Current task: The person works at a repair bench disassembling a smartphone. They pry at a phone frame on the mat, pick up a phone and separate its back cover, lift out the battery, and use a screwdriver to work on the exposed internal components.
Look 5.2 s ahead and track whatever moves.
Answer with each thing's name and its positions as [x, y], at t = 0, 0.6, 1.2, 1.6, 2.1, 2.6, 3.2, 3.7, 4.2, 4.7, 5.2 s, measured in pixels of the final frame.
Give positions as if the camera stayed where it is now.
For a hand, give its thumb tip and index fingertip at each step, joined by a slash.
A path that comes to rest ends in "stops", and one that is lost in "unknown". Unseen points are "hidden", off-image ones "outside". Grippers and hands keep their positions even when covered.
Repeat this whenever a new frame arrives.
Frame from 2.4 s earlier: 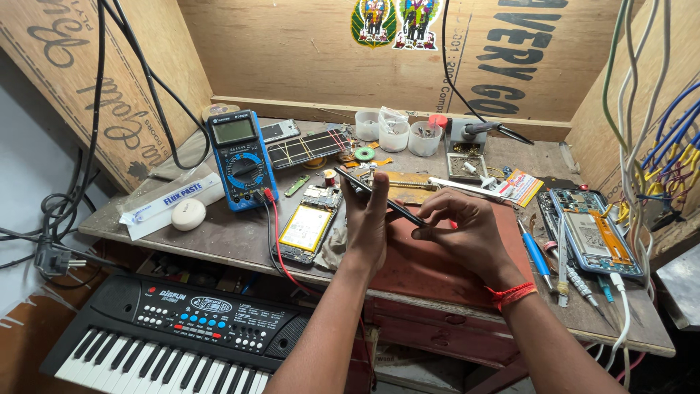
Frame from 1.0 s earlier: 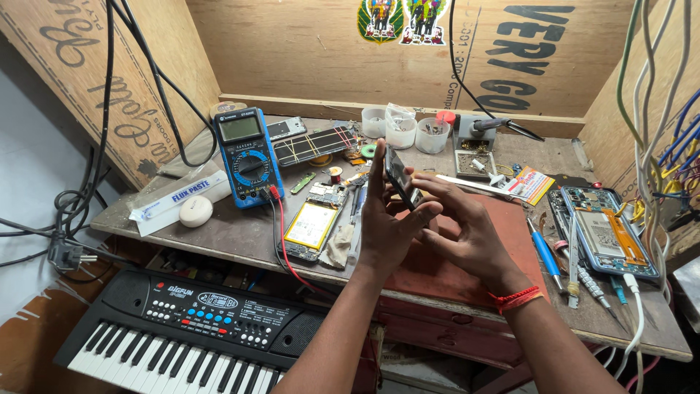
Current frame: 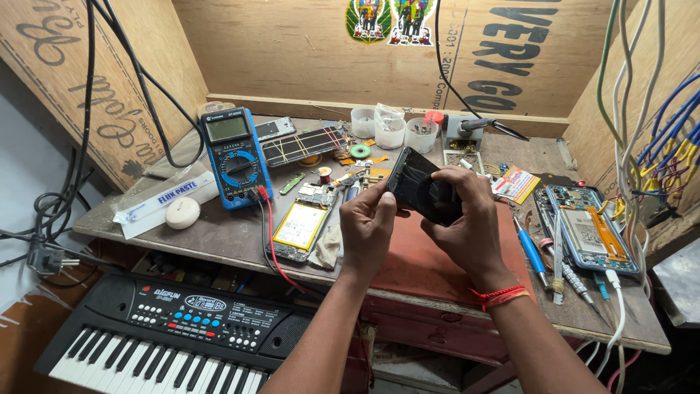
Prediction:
black smartphone body: [424, 188] [423, 191] [430, 187] [430, 186] [426, 189] [411, 196] [412, 186] [454, 187] [448, 187] [447, 187] [426, 192]
left hand: [389, 193]/[405, 179] [387, 195]/[400, 188] [387, 194]/[398, 182] [390, 193]/[398, 183] [390, 195]/[399, 185] [424, 207]/[392, 151] [396, 193]/[370, 173] [432, 219]/[428, 184] [436, 228]/[435, 189] [436, 232]/[431, 186] [440, 227]/[412, 170]
right hand: [428, 216]/[436, 177] [428, 221]/[431, 179] [430, 216]/[437, 175] [433, 214]/[440, 173] [434, 215]/[438, 175] [412, 223]/[416, 186] [428, 203]/[465, 149] [484, 177]/[486, 151] [465, 187]/[478, 142] [459, 194]/[476, 141] [456, 182]/[455, 161]

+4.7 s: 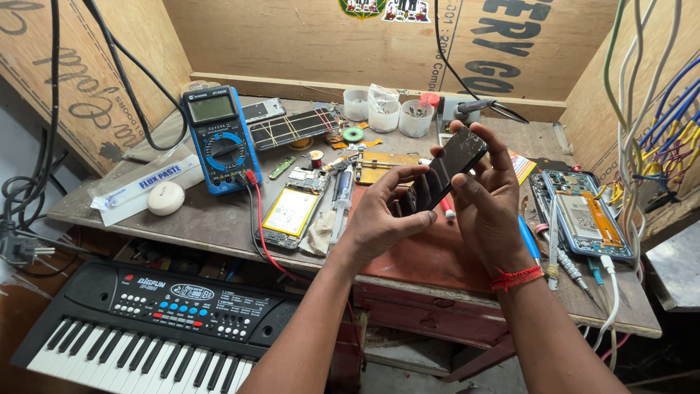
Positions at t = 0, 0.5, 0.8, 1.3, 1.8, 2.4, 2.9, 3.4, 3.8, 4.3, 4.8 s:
black smartphone body: [443, 172] [421, 178] [425, 190] [425, 185] [425, 190] [428, 184] stops
left hand: [432, 218]/[427, 171] [435, 214]/[407, 154] [412, 188]/[406, 151] [412, 192]/[408, 155] [419, 191]/[418, 156] [400, 183]/[410, 170] [397, 185]/[404, 173] [397, 185]/[406, 171] stops
right hand: [456, 179]/[474, 124] [452, 167]/[451, 146] [454, 170]/[455, 152] [454, 167]/[461, 145] [431, 180]/[426, 148] [416, 213]/[427, 142] [416, 207]/[428, 145] [417, 207]/[431, 144] [418, 210]/[430, 144] [415, 207]/[432, 144] [415, 205]/[435, 142]

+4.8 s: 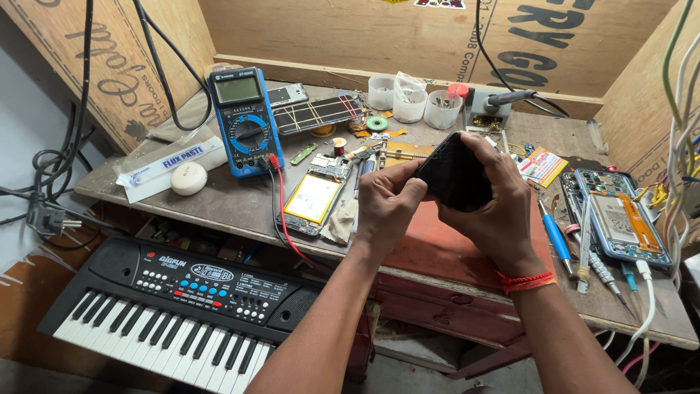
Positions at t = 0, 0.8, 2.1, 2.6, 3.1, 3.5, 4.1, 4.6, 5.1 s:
black smartphone body: [455, 174] [462, 169] [452, 171] [458, 168] [464, 176] [477, 171] [469, 177] stops
left hand: [420, 181]/[435, 161] [434, 178]/[440, 161] [426, 188]/[433, 151] [435, 184]/[446, 165] [456, 198]/[454, 144] [466, 212]/[460, 146] [459, 200]/[459, 156] stops
right hand: [439, 199]/[466, 134] [440, 195]/[468, 127] [433, 198]/[458, 130] [436, 194]/[471, 123] [452, 193]/[491, 113] [473, 182]/[502, 112] [471, 185]/[484, 116] stops

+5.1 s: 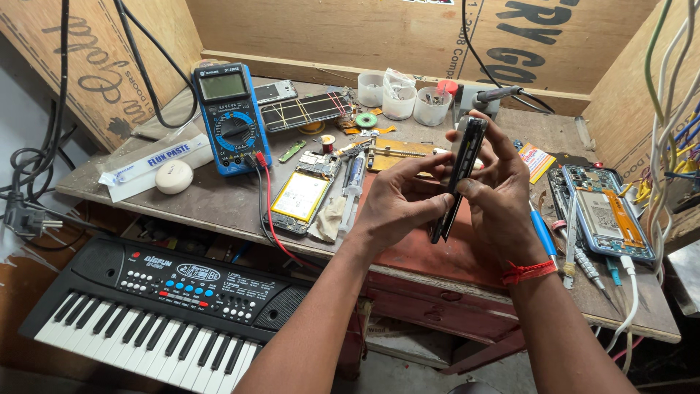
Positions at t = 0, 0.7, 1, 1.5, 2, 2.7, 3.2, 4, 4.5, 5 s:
black smartphone body: [460, 177] [480, 162] [478, 163] [476, 165] [474, 169] [492, 172] [493, 169] [489, 162] [499, 168] [503, 173]
black phone back cover: [454, 176] [477, 161] [474, 162] [472, 163] [469, 167] [471, 165] [469, 162] [460, 151] [427, 150] [446, 162]
white and yellow phone battery: hidden hidden hidden hidden hidden [481, 165] [450, 185] [455, 193] [439, 202] [441, 220]
left hand: [448, 200]/[451, 155] [444, 208]/[459, 179] [443, 217]/[462, 177] [441, 218]/[461, 173] [441, 223]/[467, 161] [435, 218]/[452, 149] [434, 213]/[452, 153] [441, 200]/[442, 141] [414, 182]/[408, 125] [405, 173]/[402, 137]
right hand: [458, 185]/[475, 110] [485, 164]/[506, 119] [478, 168]/[510, 114] [469, 181]/[510, 106] [468, 187]/[505, 110] [479, 184]/[512, 116] [486, 177]/[516, 106] [496, 162]/[492, 124] [519, 151]/[494, 136] [550, 135]/[502, 130]

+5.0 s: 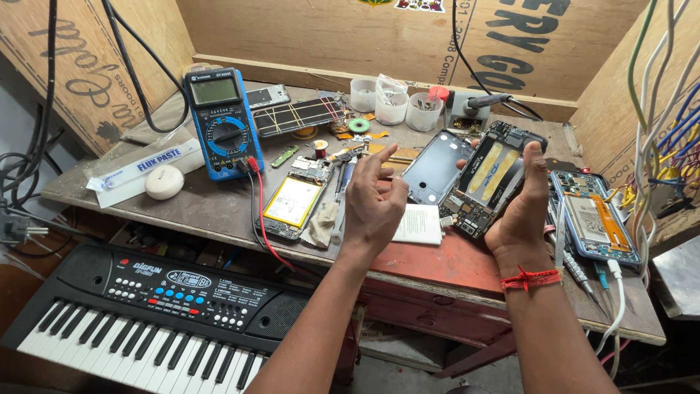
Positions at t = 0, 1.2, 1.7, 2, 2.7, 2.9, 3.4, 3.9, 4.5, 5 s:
black phone back cover: [436, 169] [436, 169] [436, 169] [436, 169] [436, 169] [436, 169] [436, 169] [436, 169] [436, 169] [463, 168]
white and yellow phone battery: [417, 224] [417, 224] [417, 224] [417, 224] [417, 224] [417, 224] [417, 224] [394, 211] [436, 162] [445, 166]
left hand: [397, 178]/[394, 143] [456, 237]/[433, 204] [459, 251]/[465, 203] [458, 251]/[461, 201] [459, 254]/[461, 203] [458, 256]/[465, 203] [467, 239]/[449, 179] [380, 155]/[387, 184] [422, 131]/[415, 147] [447, 183]/[420, 160]
right hand: [539, 142]/[492, 136] [550, 146]/[519, 148] [550, 147]/[512, 151] [545, 147]/[511, 152] [547, 148]/[512, 151] [547, 148]/[511, 151] [558, 152]/[502, 155] [538, 155]/[510, 152] stops

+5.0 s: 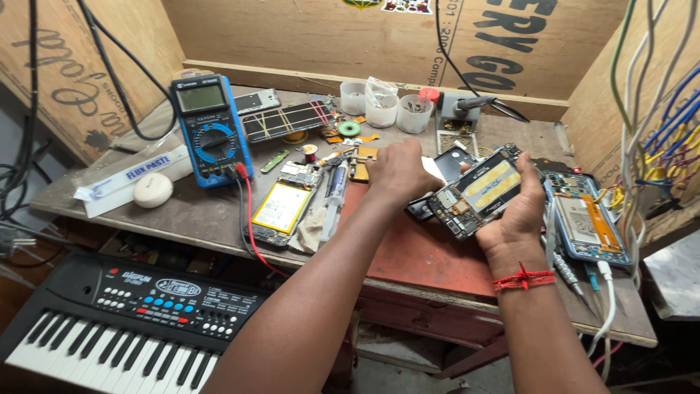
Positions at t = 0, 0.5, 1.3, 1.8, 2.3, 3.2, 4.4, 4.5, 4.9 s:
black smartphone body: [481, 189] [485, 189] [454, 197] [431, 205] [418, 229] [418, 229] [422, 223] [424, 225] [427, 228]
black phone back cover: [448, 172] [444, 172] [367, 150] [351, 155] [363, 153] [378, 157] [416, 152] [410, 152] [389, 140]
white and yellow phone battery: [432, 170] [433, 171] [369, 165] [355, 167] [373, 168] [405, 170] [440, 160] [435, 159] [414, 144]
red screwdriver: hidden hidden hidden hidden [460, 175] [479, 180] hidden hidden hidden
left hand: [440, 185]/[412, 162] [443, 190]/[407, 149] [373, 149]/[365, 145] [345, 150]/[342, 140] [365, 160]/[354, 150] [402, 161]/[396, 149] [426, 251]/[398, 188] [425, 252]/[398, 187] [418, 250]/[400, 185]
right hand: [530, 153]/[498, 154] [532, 153]/[503, 153] [474, 168]/[469, 163] [459, 185]/[471, 164] [443, 178]/[462, 173] [406, 211]/[413, 165] [439, 183]/[451, 155] [435, 182]/[446, 154] [426, 168]/[425, 142]

